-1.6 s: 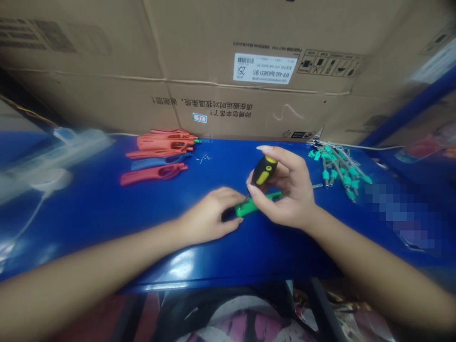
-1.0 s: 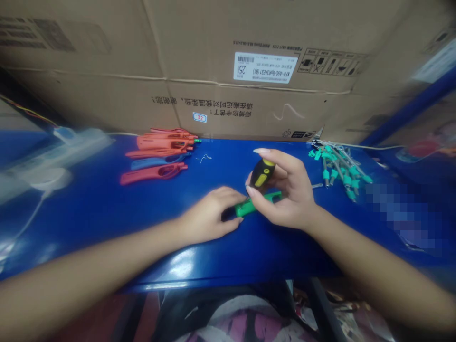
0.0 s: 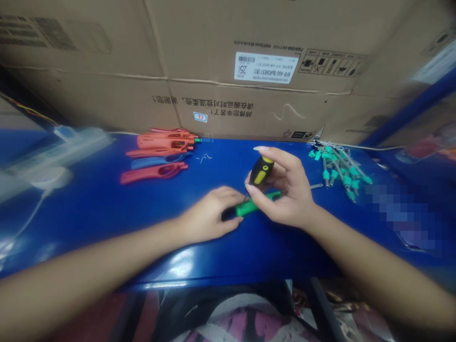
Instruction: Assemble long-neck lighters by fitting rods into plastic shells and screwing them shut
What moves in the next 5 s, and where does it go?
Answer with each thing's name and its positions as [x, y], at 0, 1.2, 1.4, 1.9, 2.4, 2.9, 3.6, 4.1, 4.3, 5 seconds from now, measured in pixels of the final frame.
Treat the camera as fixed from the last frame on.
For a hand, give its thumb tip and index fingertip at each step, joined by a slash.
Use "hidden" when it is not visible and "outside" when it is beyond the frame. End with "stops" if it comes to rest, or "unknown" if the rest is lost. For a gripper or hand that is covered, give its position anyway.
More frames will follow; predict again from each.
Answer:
right hand: [250, 192]/[259, 151] [249, 190]/[253, 150] [254, 184]/[252, 144] [254, 186]/[253, 152] [257, 184]/[253, 145] [260, 182]/[250, 147] [265, 182]/[252, 152] [258, 184]/[250, 158] [267, 178]/[248, 154] [258, 180]/[259, 153]

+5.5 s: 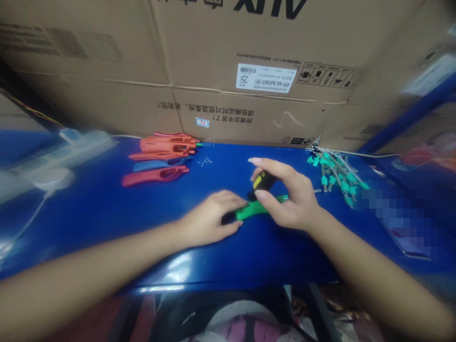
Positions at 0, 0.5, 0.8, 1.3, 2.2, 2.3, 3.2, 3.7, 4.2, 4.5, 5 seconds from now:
black and yellow screwdriver: [261, 183] [260, 182] [263, 188] [260, 184] [256, 184] [258, 186] [252, 185] [258, 185] [254, 182] [257, 191] [260, 190]
right hand: [255, 193]/[250, 163] [264, 187]/[250, 158] [264, 191]/[251, 171] [274, 181]/[253, 164] [269, 183]/[248, 166] [262, 187]/[248, 172] [256, 189]/[241, 173] [253, 189]/[246, 171] [260, 183]/[245, 165] [251, 195]/[240, 180] [251, 193]/[243, 178]

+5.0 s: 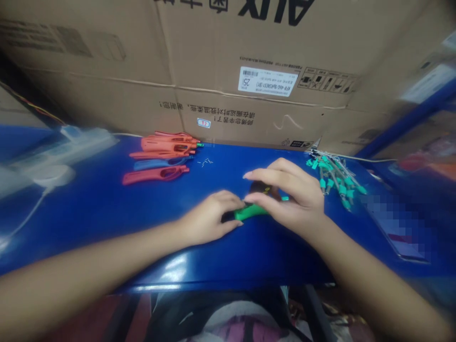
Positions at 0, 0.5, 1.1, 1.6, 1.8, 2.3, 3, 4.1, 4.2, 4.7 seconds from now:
green long-neck lighter: [253, 210] [253, 210] [253, 210] [252, 211] [252, 210] [255, 204] [246, 152] [244, 147] stops
black and yellow screwdriver: [260, 191] [249, 195] [247, 193] [256, 183] [260, 182] [288, 174] [289, 159] hidden hidden hidden
left hand: [242, 223]/[250, 213] [243, 222]/[248, 215] [243, 222]/[248, 215] [243, 222]/[249, 214] [243, 221]/[250, 212] [240, 217]/[248, 205] [231, 158]/[233, 154] [193, 161]/[191, 159] [173, 154]/[172, 154] [167, 169]/[157, 170]
right hand: [252, 193]/[244, 178] [252, 200]/[235, 183] [251, 200]/[232, 180] [249, 191]/[247, 175] [251, 192]/[248, 173] [266, 178]/[276, 181] [285, 156]/[281, 157] [295, 174]/[287, 169] [298, 173]/[290, 167] [280, 173]/[278, 172]

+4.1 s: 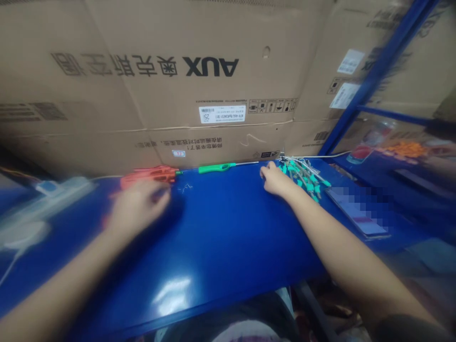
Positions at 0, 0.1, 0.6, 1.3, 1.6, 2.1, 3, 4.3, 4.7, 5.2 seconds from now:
red lighter shell half: hidden hidden [135, 209] [195, 215] [200, 219] [205, 208] [208, 208] [206, 209] [211, 207] [211, 207]
red lighter shell half: hidden hidden [134, 212] [193, 219] [199, 223] [205, 214] [211, 230] [207, 226] [210, 222] [210, 222]
left hand: [170, 191]/[169, 189] [151, 188]/[151, 188] [146, 204]/[138, 206] [197, 222]/[201, 211] [201, 226]/[209, 209] [199, 222]/[204, 201] [199, 219]/[202, 204] [198, 226]/[206, 219] [203, 229]/[210, 219] [207, 234]/[215, 222]
right hand: [269, 182]/[262, 178] [271, 180]/[264, 177] [255, 184]/[254, 183] [237, 197]/[235, 195] [220, 228]/[224, 221] [228, 203]/[232, 204] [231, 220]/[243, 219] [227, 217]/[228, 216] [275, 175]/[280, 177] [299, 170]/[303, 165]

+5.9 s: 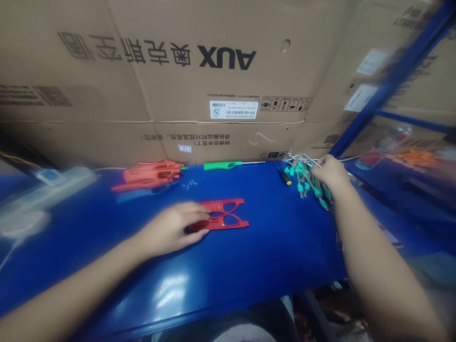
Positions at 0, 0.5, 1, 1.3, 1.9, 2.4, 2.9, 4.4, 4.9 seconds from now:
metal rod with teal tip and wires: hidden [322, 173] [318, 165] [291, 173] [249, 201] [244, 206] [244, 211] stops
left hand: [205, 231]/[213, 222] [205, 230]/[214, 221] [204, 230]/[213, 221] [197, 232]/[206, 224] [204, 219]/[202, 214] [202, 223]/[204, 213] [204, 226]/[209, 214] [203, 222]/[213, 212] [202, 219]/[211, 211]
right hand: [313, 169]/[316, 166] [309, 175]/[313, 177] [303, 159]/[314, 168] [275, 174]/[284, 177] [241, 203]/[243, 205] [240, 209]/[243, 210] [239, 214]/[244, 215] stops

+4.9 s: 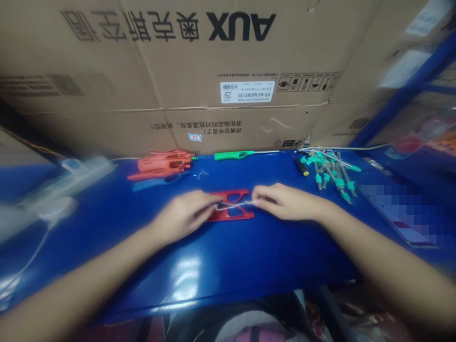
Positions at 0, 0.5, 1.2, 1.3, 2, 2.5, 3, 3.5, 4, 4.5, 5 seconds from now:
metal rod with teal tip and wires: [256, 202] [257, 201] [257, 202] [258, 202] [253, 205] [255, 208] [259, 211] [260, 215] stops
left hand: [213, 208]/[223, 201] [211, 206]/[222, 200] [206, 203]/[217, 200] [207, 203]/[216, 200] [207, 203]/[218, 197] [208, 208]/[222, 201] [216, 214]/[226, 210] [217, 215]/[227, 211] [217, 214]/[227, 210] [220, 214]/[229, 210] [224, 219]/[233, 212]
right hand: [253, 204]/[259, 208] [250, 197]/[257, 206] [249, 192]/[255, 204] [249, 193]/[255, 204] [250, 204]/[254, 208] [250, 209]/[255, 212] [257, 215]/[258, 217] [260, 216]/[255, 218] [260, 214]/[267, 220] [243, 215]/[237, 207] [235, 216]/[233, 215]

